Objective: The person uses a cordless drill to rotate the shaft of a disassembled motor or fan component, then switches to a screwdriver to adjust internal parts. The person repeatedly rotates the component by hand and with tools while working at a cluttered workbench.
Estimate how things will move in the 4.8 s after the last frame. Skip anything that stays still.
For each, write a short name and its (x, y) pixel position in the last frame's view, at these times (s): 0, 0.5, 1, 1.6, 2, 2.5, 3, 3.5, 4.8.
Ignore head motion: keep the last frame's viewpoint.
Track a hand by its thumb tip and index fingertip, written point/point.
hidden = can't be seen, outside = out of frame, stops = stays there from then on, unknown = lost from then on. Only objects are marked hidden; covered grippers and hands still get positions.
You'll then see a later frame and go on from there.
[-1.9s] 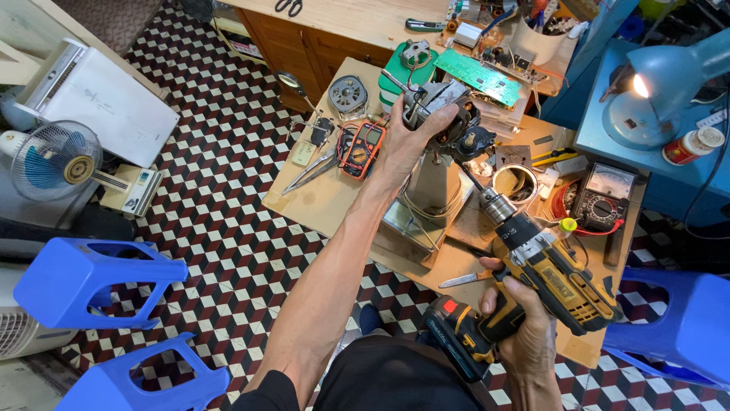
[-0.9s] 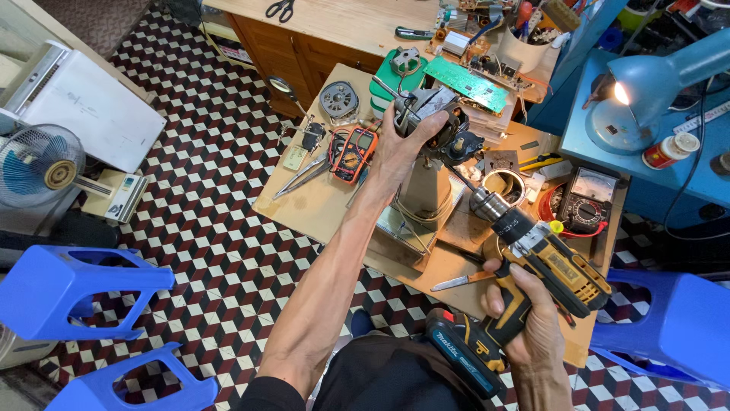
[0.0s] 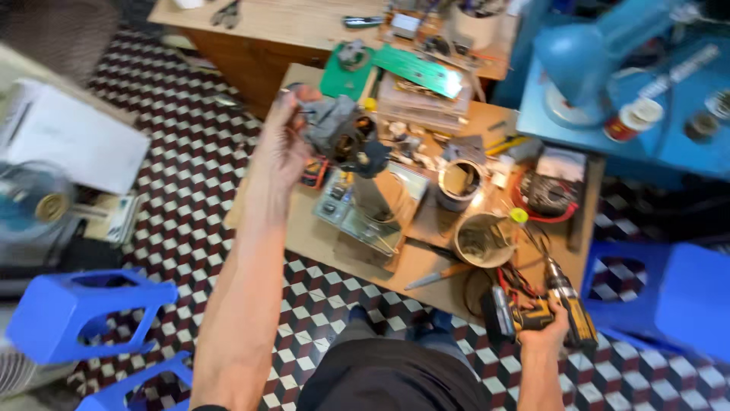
yellow and black cordless drill: (565, 308) (539, 291) (519, 288) stops
grey fan motor with shaft on its stand: (338, 129) (353, 139) (341, 132) (323, 123) (317, 122) (324, 124) (326, 128) (331, 121) (320, 131)
left hand: (286, 95)/(296, 95) (305, 95)/(308, 106) (288, 91)/(305, 93) (271, 78)/(290, 81) (265, 82)/(286, 77) (279, 78)/(291, 88) (282, 86)/(300, 85) (275, 91)/(295, 86) (238, 177)/(246, 178)
right hand: (551, 294)/(539, 285) (541, 290)/(544, 293) (411, 172)/(421, 153) (332, 178)/(365, 119) (326, 172)/(360, 129) (333, 176)/(365, 140) (335, 176)/(373, 142) (393, 173)/(446, 132) (439, 149)/(440, 146)

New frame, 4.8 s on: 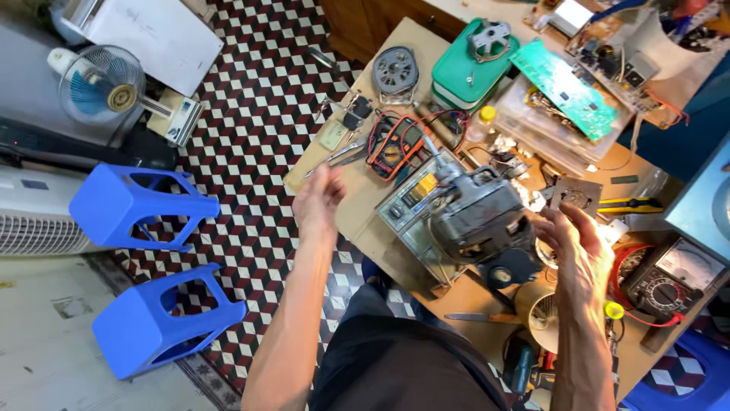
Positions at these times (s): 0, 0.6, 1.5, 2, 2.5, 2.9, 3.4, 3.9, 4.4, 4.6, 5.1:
crumpled white rag: hidden hidden (520, 183) (520, 183) (520, 183) (515, 175) (556, 225) (512, 307) (473, 333) (484, 338) (596, 355)
cream plastic jug: (541, 314) (541, 314) (541, 314) (541, 314) (541, 314) (541, 314) (541, 314) (541, 314) (545, 321) (554, 340) outside
left hand: (322, 168)/(328, 165) (327, 186)/(364, 204) (410, 287)/(432, 296) (465, 313)/(488, 318) (527, 244)/(508, 218) (507, 227)/(489, 213) (549, 218)/(552, 214) (500, 299)/(510, 287) (465, 309)/(479, 329) (481, 322)/(495, 315) (577, 343)/(579, 344)
right hand: (564, 221)/(563, 209) (477, 292)/(486, 284) outside (632, 375)/(642, 356) (567, 199)/(562, 193) (505, 182)/(504, 180) (555, 222)/(557, 212) (509, 337)/(519, 306) (573, 355)/(576, 346) (586, 375)/(574, 367) outside

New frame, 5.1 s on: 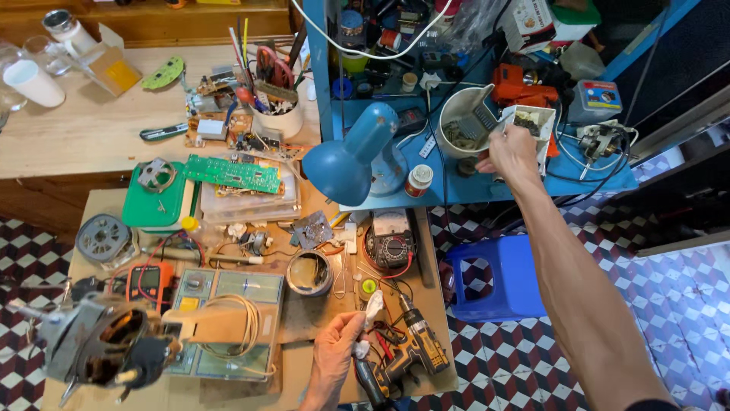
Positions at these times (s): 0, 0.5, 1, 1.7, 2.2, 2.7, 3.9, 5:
crumpled white rag: (371, 316) (346, 293) (355, 336) (405, 400) (353, 409) hidden (326, 319) (353, 307)
cream plastic jug: (468, 122) (454, 115) hidden hidden hidden hidden (438, 123) (438, 123)
left hand: (358, 319)/(365, 318) (343, 297)/(346, 286) (356, 359)/(360, 357) (392, 406)/(393, 409) outside outside/(389, 402) (265, 377)/(281, 345) (311, 340)/(305, 320)
right hand: (496, 134)/(487, 143) (477, 116)/(478, 121) (363, 348)/(351, 355) (421, 397)/(408, 395) outside (380, 391)/(369, 375) (307, 353)/(299, 341) (285, 187)/(301, 153)

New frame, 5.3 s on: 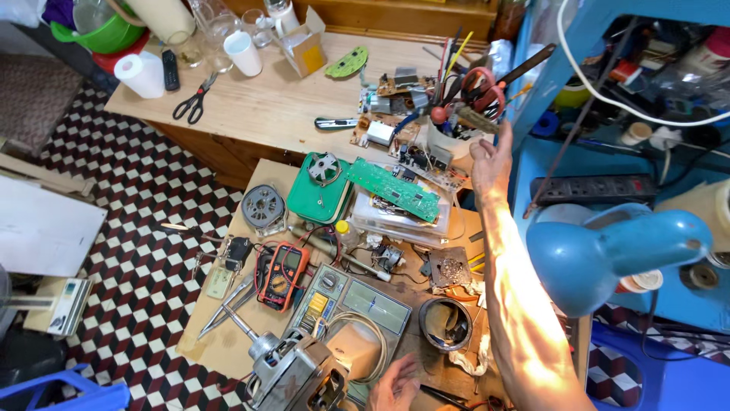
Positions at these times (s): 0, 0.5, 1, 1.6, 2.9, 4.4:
left hand: (415, 383)/(408, 355) (304, 376)/(305, 365) (230, 270)/(247, 265) (376, 143)/(381, 124) (445, 142)/(439, 141) unknown
right hand: (472, 146)/(497, 121) (456, 157)/(465, 142) (411, 283)/(425, 270) (406, 244)/(422, 240) (463, 336)/(476, 326) (479, 311)/(466, 298)

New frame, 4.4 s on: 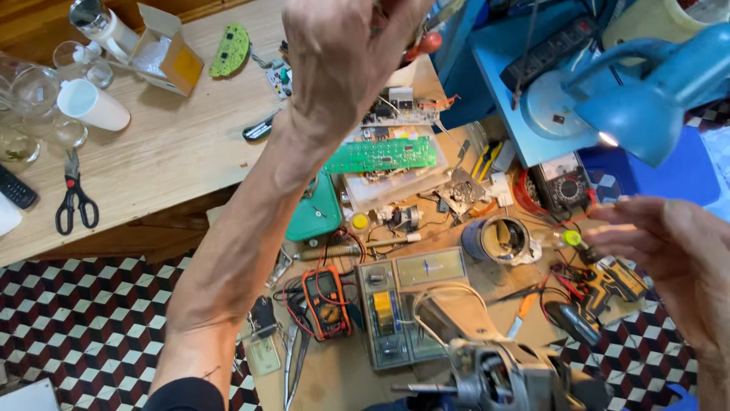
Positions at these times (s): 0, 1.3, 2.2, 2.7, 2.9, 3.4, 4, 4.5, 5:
grey fan motor with shaft on its stand: (502, 377) (502, 377) (502, 377) (514, 361) (533, 384) (542, 400) outside outside outside
orange-handled screwdriver with bent metal wrench: hidden (723, 353) (682, 348) (617, 376) (604, 370) (602, 373) (613, 389) (617, 386) (634, 344)
right hand: (671, 199)/(611, 200) outside/(696, 322) (715, 364)/(652, 321) (632, 394)/(609, 359) (616, 387)/(594, 353) (616, 394)/(597, 356) (620, 402)/(611, 378) (624, 402)/(613, 374) (660, 366)/(637, 328)

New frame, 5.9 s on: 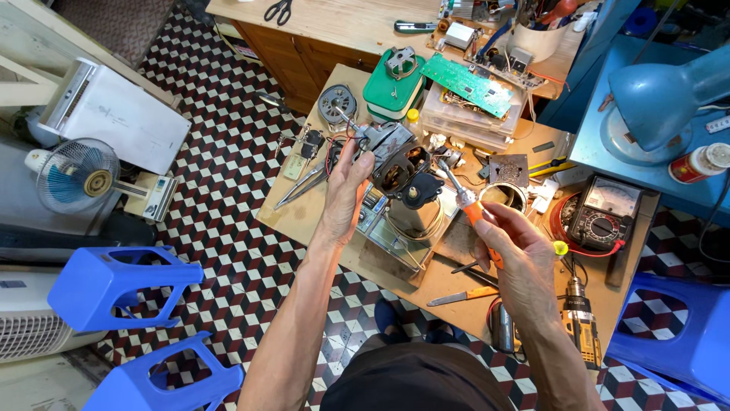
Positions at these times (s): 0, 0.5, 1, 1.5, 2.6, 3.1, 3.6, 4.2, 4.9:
orange-handled screwdriver with bent metal wrench: (472, 212) (525, 208) (470, 228) (486, 213) (442, 248) (444, 248) (445, 248) (445, 246) (457, 253)
left hand: (368, 158)/(364, 134) (364, 160)/(363, 135) (363, 161)/(361, 136) (367, 158)/(364, 132) (363, 164)/(368, 126) (366, 163)/(373, 127) (365, 164)/(373, 126) (367, 164)/(375, 127) (358, 179)/(351, 151)
right hand: (483, 224)/(480, 206) (520, 204)/(511, 190) (477, 236)/(471, 230) (479, 236)/(475, 230) (438, 269)/(450, 231) (439, 268)/(453, 231) (439, 269)/(453, 230) (438, 264)/(451, 230) (464, 243)/(451, 242)

